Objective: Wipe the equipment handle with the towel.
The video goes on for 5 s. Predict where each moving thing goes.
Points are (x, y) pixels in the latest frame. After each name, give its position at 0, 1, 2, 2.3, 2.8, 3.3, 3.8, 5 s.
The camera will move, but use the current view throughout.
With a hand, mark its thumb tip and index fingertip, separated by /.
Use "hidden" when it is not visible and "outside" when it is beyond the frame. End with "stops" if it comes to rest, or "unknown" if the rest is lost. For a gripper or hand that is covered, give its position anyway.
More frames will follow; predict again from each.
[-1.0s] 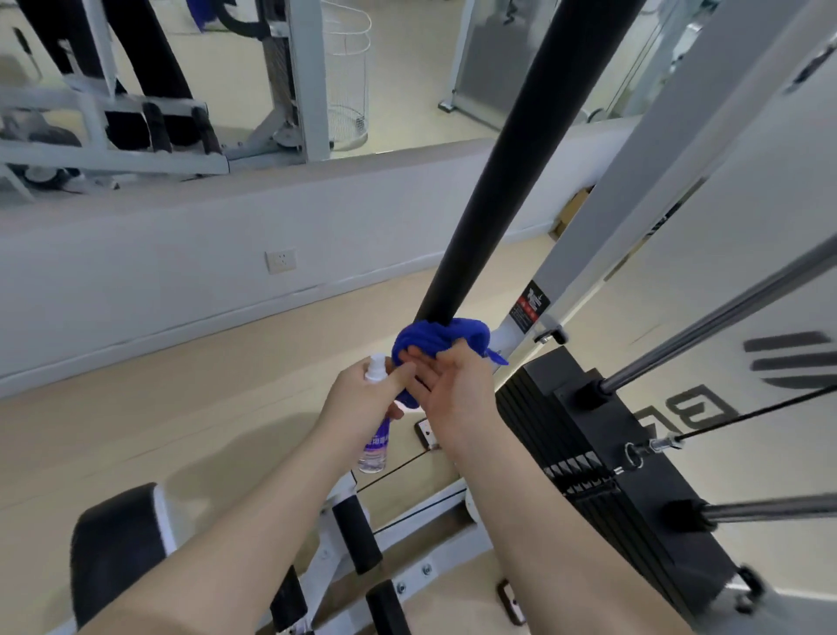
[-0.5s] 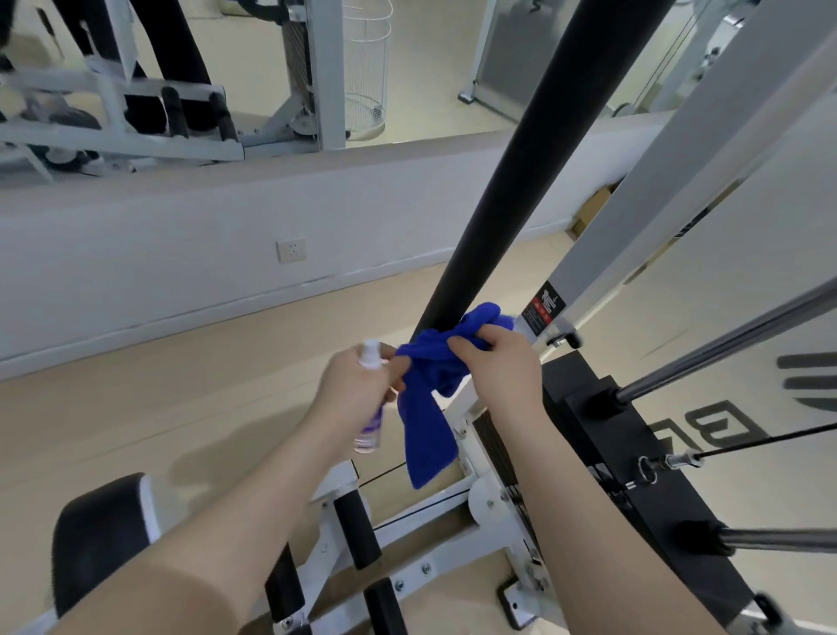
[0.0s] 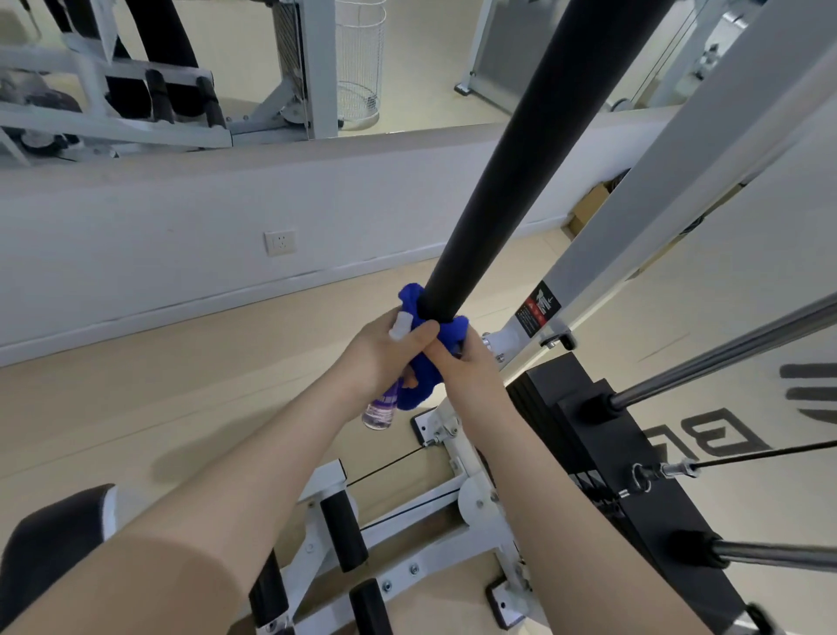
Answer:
blue towel: (432, 343) (407, 283) (428, 346) (385, 322) (399, 321) (412, 346) (456, 464) (420, 379)
small disinfectant spray bottle: (388, 380) (347, 363) (292, 395) (292, 389) (295, 414) (313, 420) (335, 402) (366, 362)
left hand: (434, 328)/(427, 339) (363, 321)/(395, 307) (322, 346)/(333, 358) (324, 341)/(333, 356) (328, 366)/(333, 380) (341, 375)/(343, 392) (366, 358)/(374, 357) (406, 327)/(403, 304)
right hand: (421, 336)/(430, 321) (370, 337)/(351, 301) (434, 378)/(420, 363) (448, 333)/(421, 317) (411, 353)/(416, 344) (395, 371)/(396, 364) (481, 424)/(481, 425) (439, 331)/(430, 340)

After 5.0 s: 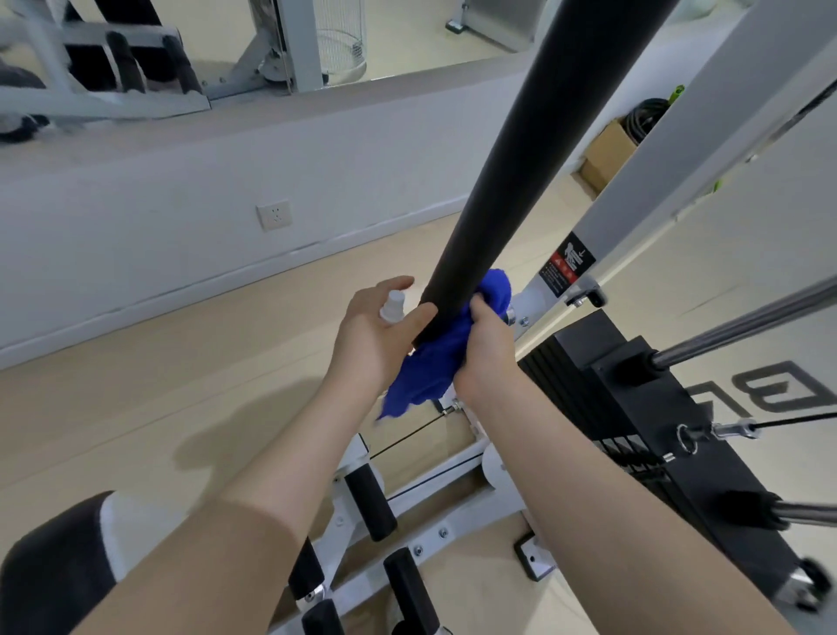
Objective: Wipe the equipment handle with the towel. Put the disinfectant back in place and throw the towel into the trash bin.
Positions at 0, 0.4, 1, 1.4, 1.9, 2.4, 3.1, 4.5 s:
blue towel: (442, 354) (508, 275) outside outside hidden hidden outside hidden
small disinfectant spray bottle: (382, 340) (362, 350) (345, 628) outside hidden hidden outside hidden
left hand: (423, 298)/(417, 272) (412, 309)/(381, 274) (413, 601)/(409, 560) outside unknown
right hand: (459, 299)/(450, 310) (567, 200)/(515, 199) (582, 554)/(554, 580) outside unknown

